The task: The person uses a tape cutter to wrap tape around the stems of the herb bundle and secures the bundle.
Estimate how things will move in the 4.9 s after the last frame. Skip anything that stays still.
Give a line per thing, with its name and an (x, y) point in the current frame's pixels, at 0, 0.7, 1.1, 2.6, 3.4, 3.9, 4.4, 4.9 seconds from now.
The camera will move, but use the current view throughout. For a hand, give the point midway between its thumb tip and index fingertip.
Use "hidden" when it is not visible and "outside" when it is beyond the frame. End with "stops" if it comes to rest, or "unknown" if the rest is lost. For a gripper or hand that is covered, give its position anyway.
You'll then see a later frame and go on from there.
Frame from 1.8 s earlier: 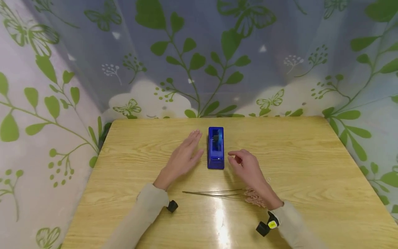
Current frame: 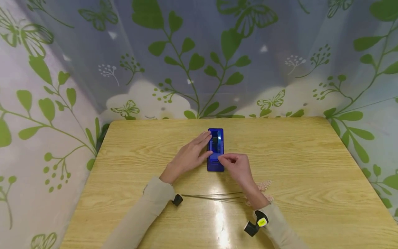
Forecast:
clear tape strip: (218, 153) (218, 154) (218, 157) (220, 179) stops
left hand: (211, 143) (211, 143) (211, 143) (207, 158) (217, 193) (217, 195) (215, 195) (218, 195)
right hand: (218, 156) (217, 157) (217, 163) (219, 196) stops

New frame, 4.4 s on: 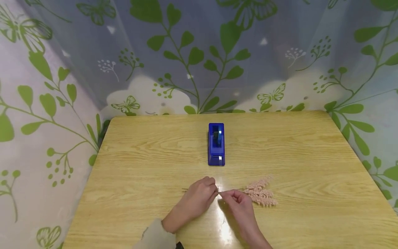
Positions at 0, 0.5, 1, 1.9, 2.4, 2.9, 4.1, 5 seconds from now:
pink dried herb bundle: (248, 192) (249, 191) (253, 190) (253, 190) (254, 188) stops

